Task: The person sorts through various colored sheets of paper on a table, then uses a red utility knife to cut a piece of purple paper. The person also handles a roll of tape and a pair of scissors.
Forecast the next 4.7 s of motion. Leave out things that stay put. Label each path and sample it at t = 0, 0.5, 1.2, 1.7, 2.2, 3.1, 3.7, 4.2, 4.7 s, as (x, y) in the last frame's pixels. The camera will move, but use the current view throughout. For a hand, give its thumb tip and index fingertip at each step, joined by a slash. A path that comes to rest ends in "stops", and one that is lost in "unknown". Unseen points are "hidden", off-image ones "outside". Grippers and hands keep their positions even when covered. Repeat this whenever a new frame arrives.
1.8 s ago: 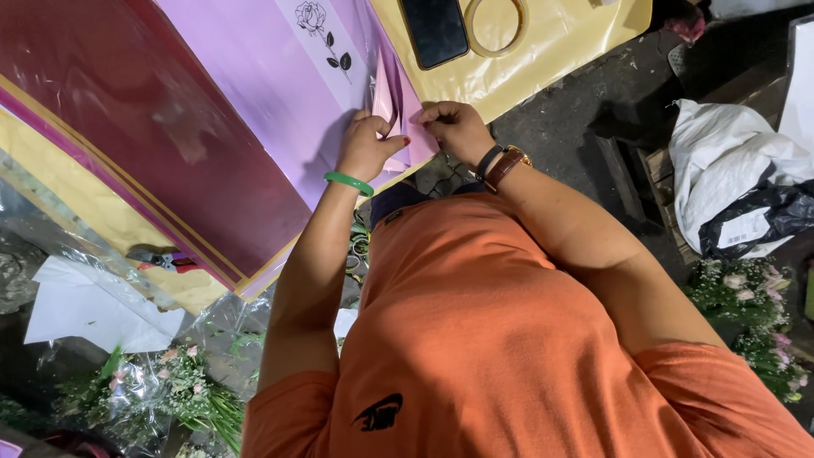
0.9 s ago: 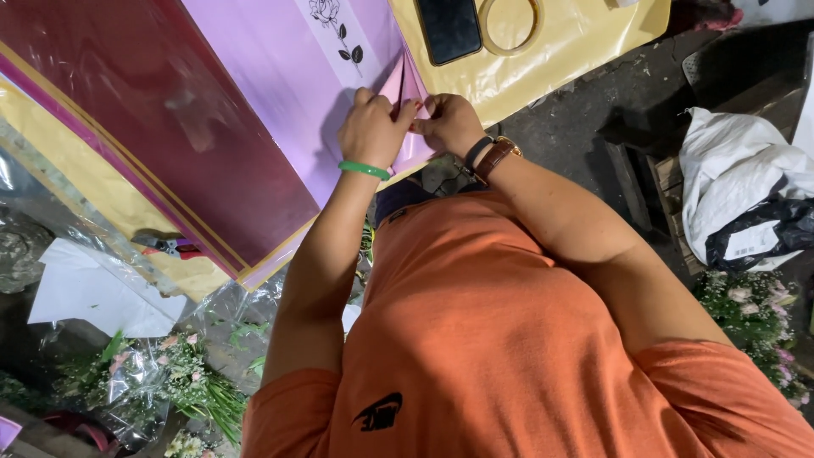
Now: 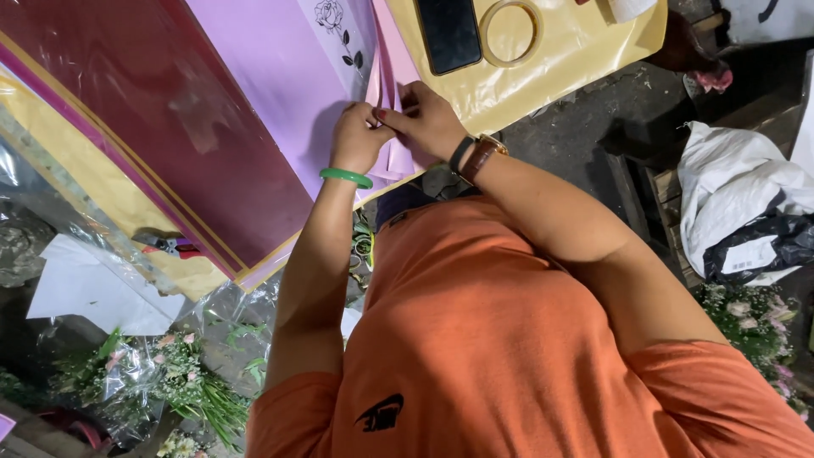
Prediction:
purple and pink wrapping paper sheet: (396, 76) (386, 79) (391, 74) (354, 72) (480, 46) (389, 13) (339, 42) (330, 68) (313, 55)
left hand: (391, 128)/(372, 131) (391, 123)/(359, 131) (388, 129)/(390, 136) (345, 157)/(341, 122) (372, 143)/(373, 119) (438, 152)/(427, 124) (260, 208)/(250, 205) (268, 216)/(256, 219) (366, 150)/(321, 106)
right hand: (382, 113)/(402, 107) (386, 93)/(400, 106) (377, 109)/(404, 104) (372, 109)/(359, 101) (602, 16)/outside (415, 145)/(424, 101) (514, 40)/(516, 32) (505, 45)/(506, 48) (377, 123)/(372, 87)

